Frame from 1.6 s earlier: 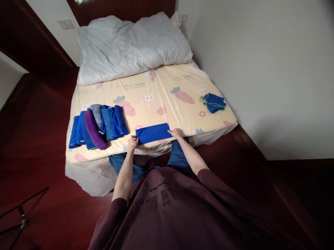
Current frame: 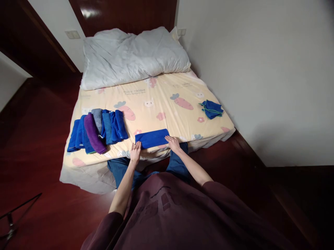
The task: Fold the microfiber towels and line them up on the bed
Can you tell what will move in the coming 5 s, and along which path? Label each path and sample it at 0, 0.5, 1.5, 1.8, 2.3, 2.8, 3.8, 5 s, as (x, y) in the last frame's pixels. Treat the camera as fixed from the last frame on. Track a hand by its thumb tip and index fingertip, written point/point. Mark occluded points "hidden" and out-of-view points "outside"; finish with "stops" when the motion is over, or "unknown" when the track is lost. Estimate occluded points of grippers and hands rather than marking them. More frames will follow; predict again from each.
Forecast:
left hand: (139, 150)/(142, 141) (137, 153)/(140, 146) (135, 145)/(135, 146) (135, 144)/(136, 146) (135, 144)/(136, 146) (135, 144)/(134, 143) (145, 142)/(143, 137) unknown
right hand: (170, 143)/(164, 139) (171, 144)/(166, 139) (168, 137)/(169, 140) (167, 137)/(169, 140) (167, 137)/(169, 140) (168, 138)/(169, 137) (158, 138)/(158, 133) (165, 143)/(161, 138)

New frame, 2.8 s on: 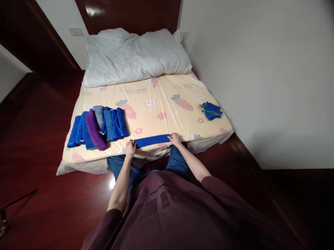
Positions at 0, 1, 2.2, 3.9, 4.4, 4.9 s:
royal blue microfiber towel: (152, 140) (152, 142) (153, 142) (128, 118) stops
left hand: (135, 142)/(134, 141) (145, 141)/(144, 135) unknown
right hand: (168, 137)/(169, 136) (159, 136)/(158, 131) (165, 142)/(161, 137) unknown

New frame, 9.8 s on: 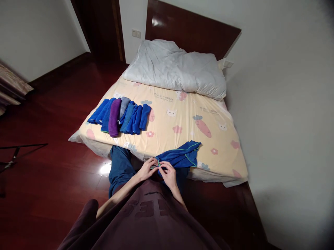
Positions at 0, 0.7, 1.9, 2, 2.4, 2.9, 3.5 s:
blue towel with green trim: (179, 157) (177, 157) (165, 161) (164, 161) (156, 160) (163, 157) (162, 158)
left hand: (159, 167)/(158, 167) (155, 161)/(154, 159) (136, 158)/(142, 153) (133, 158)/(140, 152) (129, 149)/(132, 147) (155, 174)/(166, 161) (152, 167)/(152, 170)
right hand: (160, 167)/(159, 168) (164, 165)/(163, 166) (171, 172)/(172, 174) (174, 175)/(174, 173) (177, 175)/(180, 177) (150, 172)/(155, 172) (160, 169)/(159, 167)

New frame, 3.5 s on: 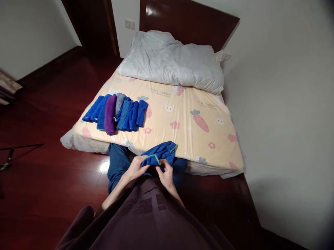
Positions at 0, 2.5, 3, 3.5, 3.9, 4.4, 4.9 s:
blue towel with green trim: (160, 154) (88, 176) (93, 175) (128, 151) (159, 134) (166, 136) (174, 159)
right hand: (158, 165)/(157, 163) (165, 188)/(168, 192) (170, 193)/(170, 195) (202, 149)/(200, 148) (232, 136)/(228, 135) (240, 144)/(236, 143) (257, 173)/(254, 171)

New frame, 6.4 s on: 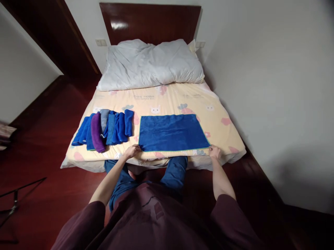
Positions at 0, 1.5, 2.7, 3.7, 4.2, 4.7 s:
left hand: (140, 151)/(141, 152) (142, 119)/(144, 119) (153, 125)/(151, 120) stops
right hand: (210, 150)/(208, 147) (186, 138)/(189, 133) (186, 138)/(189, 133) (193, 114)/(191, 113) (194, 116)/(195, 116) (185, 119)/(185, 115)

